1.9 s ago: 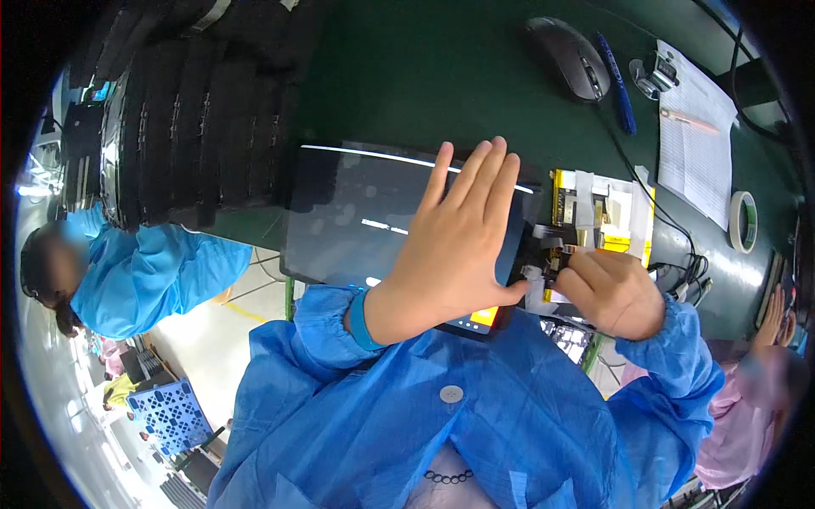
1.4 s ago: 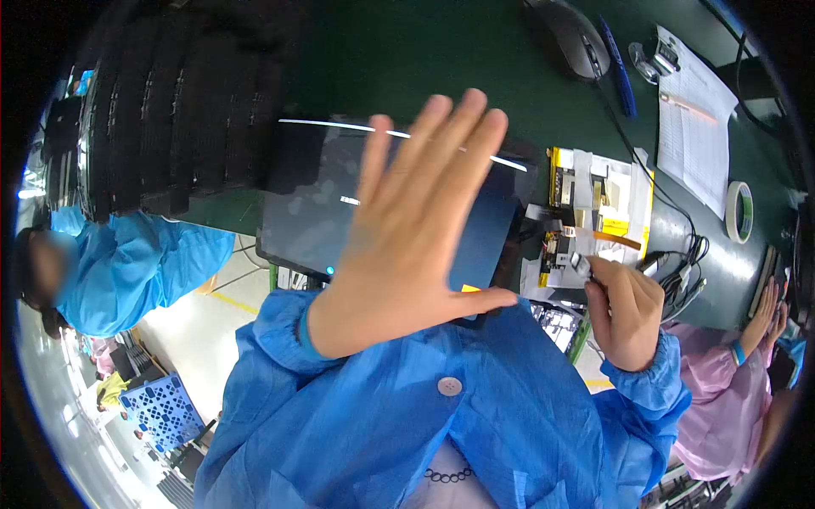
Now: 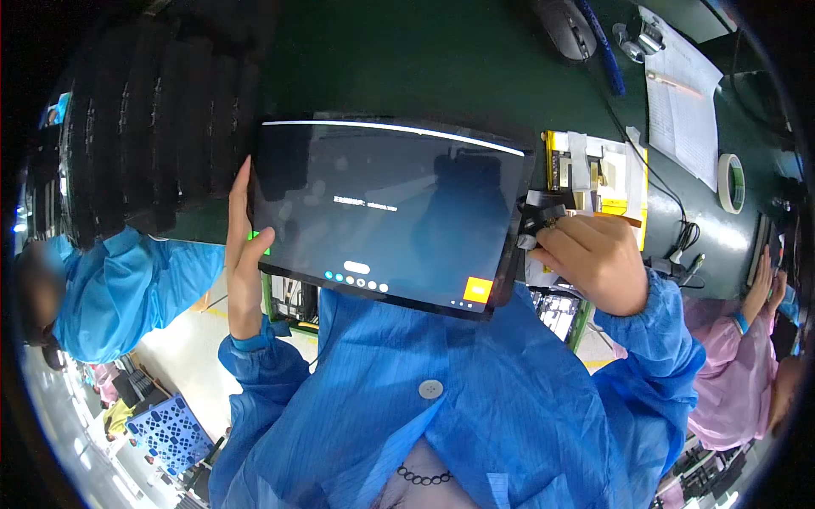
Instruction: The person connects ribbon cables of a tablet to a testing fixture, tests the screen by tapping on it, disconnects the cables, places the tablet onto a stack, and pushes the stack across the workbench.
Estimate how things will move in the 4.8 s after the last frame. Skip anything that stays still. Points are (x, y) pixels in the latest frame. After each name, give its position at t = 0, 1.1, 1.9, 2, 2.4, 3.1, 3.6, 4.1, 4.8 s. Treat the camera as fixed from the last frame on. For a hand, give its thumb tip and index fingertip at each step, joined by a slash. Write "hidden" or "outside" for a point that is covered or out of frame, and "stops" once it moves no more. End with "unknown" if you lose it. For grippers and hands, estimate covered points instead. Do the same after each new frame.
black tablet: (385, 214) (335, 212) (335, 212) (335, 212) (379, 201) (383, 205) (388, 203) (383, 215) (383, 215)
black computer mouse: (563, 25) (516, 3) (549, 24) stops
white USB cable: hidden hidden hidden hidden hidden hidden (746, 175) (701, 276) (586, 277)
black cable with USB adapter: (528, 242) (540, 250) (540, 250) (540, 250) (548, 258) (557, 252) hidden hidden hidden
left hand: (272, 230)/(246, 163) (239, 247)/(232, 193) (247, 253)/(224, 194) (262, 262)/(225, 196) (516, 255)/(505, 115) (514, 246)/(507, 129) (520, 248)/(506, 134) (293, 256)/(288, 221) (225, 246)/(229, 180)
right hand: (539, 259)/(548, 245) (529, 35)/outside (583, 73)/(561, 16) (601, 185)/(602, 151) (555, 256)/(568, 248) (568, 261)/(574, 250) (741, 197)/(747, 185) (691, 277)/(713, 272) (576, 283)/(586, 269)

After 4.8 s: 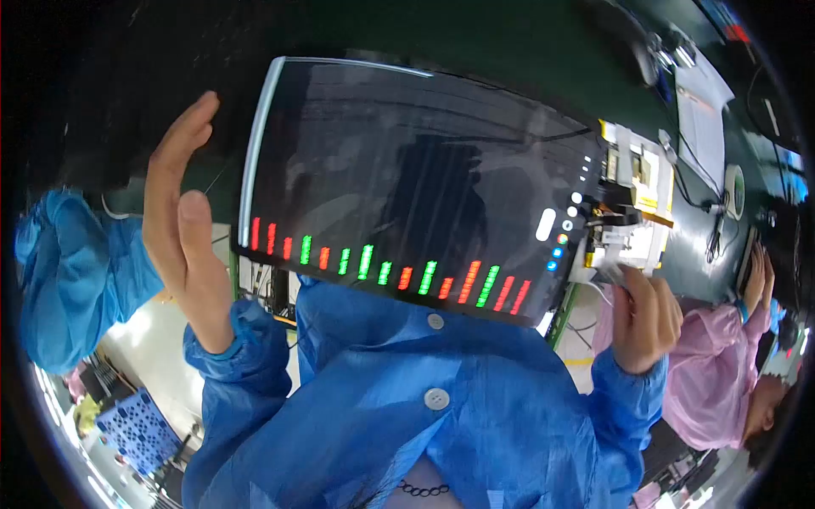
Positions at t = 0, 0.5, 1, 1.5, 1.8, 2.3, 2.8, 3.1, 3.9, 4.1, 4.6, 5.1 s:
black tablet: (418, 187) (442, 194) (446, 199) (440, 186) (460, 179) (472, 167) (517, 155) stops
white USB cable: (611, 275) (558, 261) (555, 257) (558, 252) (561, 265) (560, 267) (682, 237) (690, 184) stops
left hand: (201, 213)/(214, 119) (299, 180)/(252, 69) (293, 162)/(236, 56) (555, 261)/(604, 126) (552, 261)/(597, 128) (549, 264)/(589, 129) (578, 350)/(611, 291) (535, 300)/(544, 284) (635, 219)/(651, 213) (629, 226)/(638, 216) (645, 241)/(640, 234) (650, 207)/(664, 207)
right hand: (618, 281)/(633, 267) (583, 265)/(596, 252) (589, 266)/(598, 256) (594, 265)/(601, 254) (599, 266)/(601, 250) (599, 274)/(605, 258) (684, 210)/(682, 191) (638, 196)/(626, 185) (661, 241)/(657, 227) (641, 254)/(642, 231) (638, 264)/(642, 246) (635, 264)/(640, 249)

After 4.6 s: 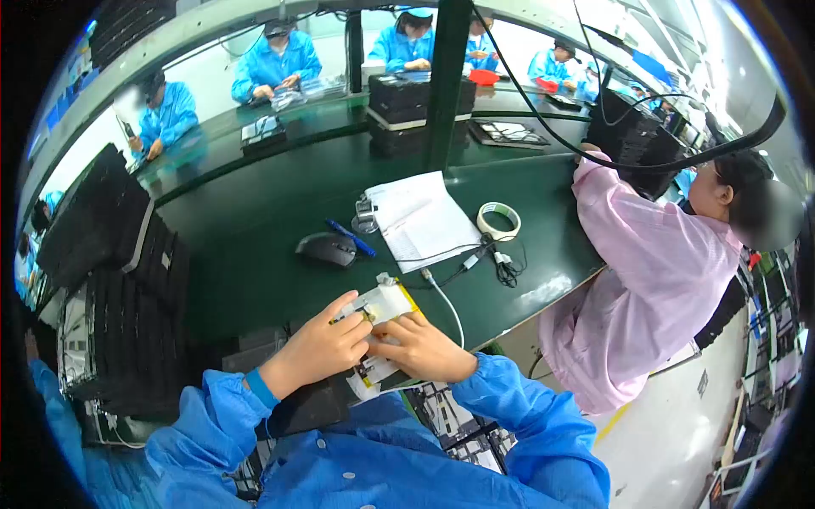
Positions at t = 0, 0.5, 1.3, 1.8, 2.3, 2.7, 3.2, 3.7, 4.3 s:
black tablet: (295, 401) (295, 401) (272, 382) (241, 365) (284, 366) (294, 387) (294, 387) (291, 394) (288, 397)
blue pen: (352, 238) (352, 238) (352, 238) (352, 238) (352, 238) (352, 238) (350, 228) (407, 363) (388, 435)
left hand: (356, 346)/(349, 346) (340, 331)/(347, 324) (295, 448)/(273, 391) (228, 409)/(227, 392) (258, 358)/(277, 325) (241, 339)/(244, 308) (348, 428)/(338, 371) (308, 418)/(281, 368) (302, 411)/(282, 368)
right hand: (392, 357)/(372, 348) (392, 358)/(372, 351) (332, 411)/(307, 386) (356, 408)/(351, 406) (312, 388)/(270, 365) (339, 235)/(335, 226) (332, 213)/(315, 210) (355, 357)/(372, 351) (338, 411)/(346, 414)

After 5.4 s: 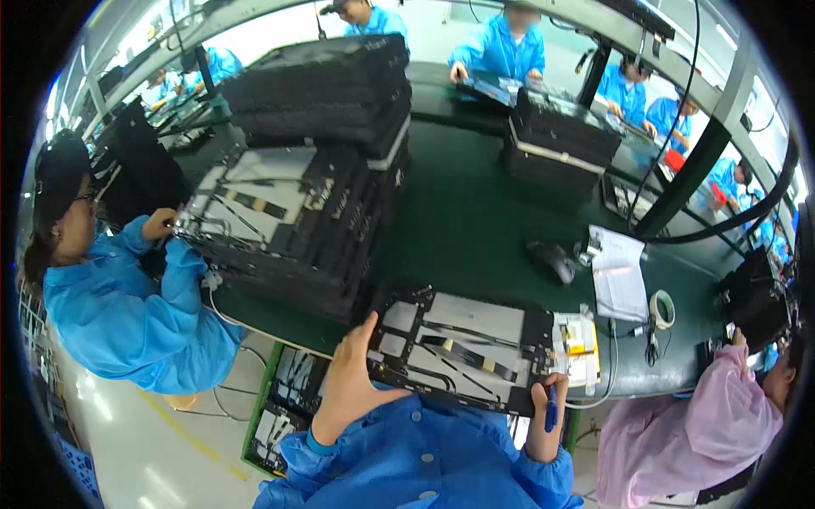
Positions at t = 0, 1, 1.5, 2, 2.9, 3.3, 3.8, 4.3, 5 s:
black tablet: (461, 350) (492, 95) (427, 85) (405, 126) (396, 126) (396, 126) hidden hidden hidden
stack of tablets in black foam: (560, 140) (560, 140) (560, 140) (560, 140) (517, 118) (502, 117) (484, 112) (489, 114) (510, 118)
blue pen: (551, 407) (559, 119) (441, 93) (414, 130) (611, 259) (603, 228) (534, 228) stops
left hand: (406, 389)/(372, 314) (475, 185)/(429, 152) (472, 227)/(452, 196) (473, 232)/(458, 200) (436, 121)/(438, 124) (430, 122)/(438, 127) (420, 125)/(426, 129) (427, 129)/(434, 130) (426, 129)/(442, 131)
right hand: (532, 388)/(546, 383) (548, 104)/(562, 102) (433, 89)/(446, 89) (414, 130)/(431, 130) (610, 248)/(603, 233) (606, 231)/(595, 209) (541, 163)/(537, 162) (536, 155)/(529, 150) (566, 152)/(550, 148)

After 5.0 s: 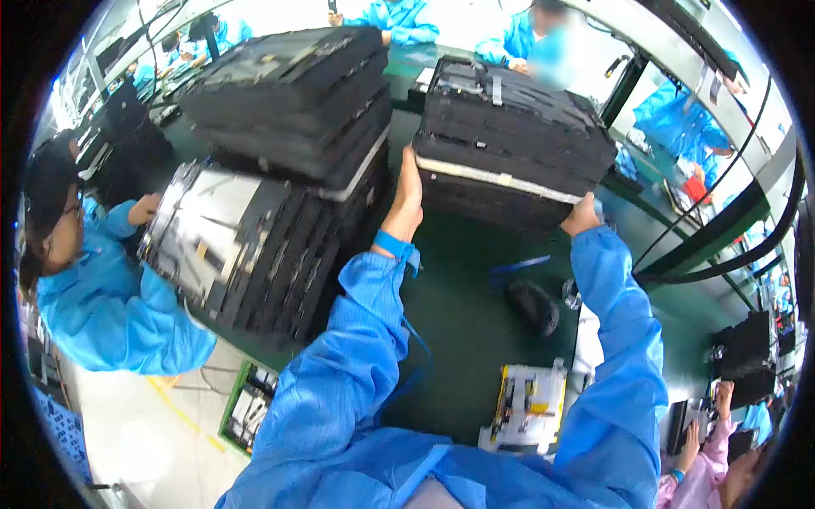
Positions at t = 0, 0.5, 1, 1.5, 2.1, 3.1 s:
stack of tablets in black foam: (507, 143) (482, 197) (465, 208) (461, 215) (463, 211) (467, 208)
blue pen: (520, 265) hidden hidden hidden hidden (564, 251)
left hand: (403, 144)/(426, 143) (362, 198)/(383, 194) (352, 230)/(365, 218) (477, 296)/(487, 297) stops
right hand: (574, 181)/(556, 172) (545, 229)/(531, 214) (551, 231)/(527, 221) (533, 238)/(519, 222) (509, 265)/(507, 238) (577, 249)/(574, 243)

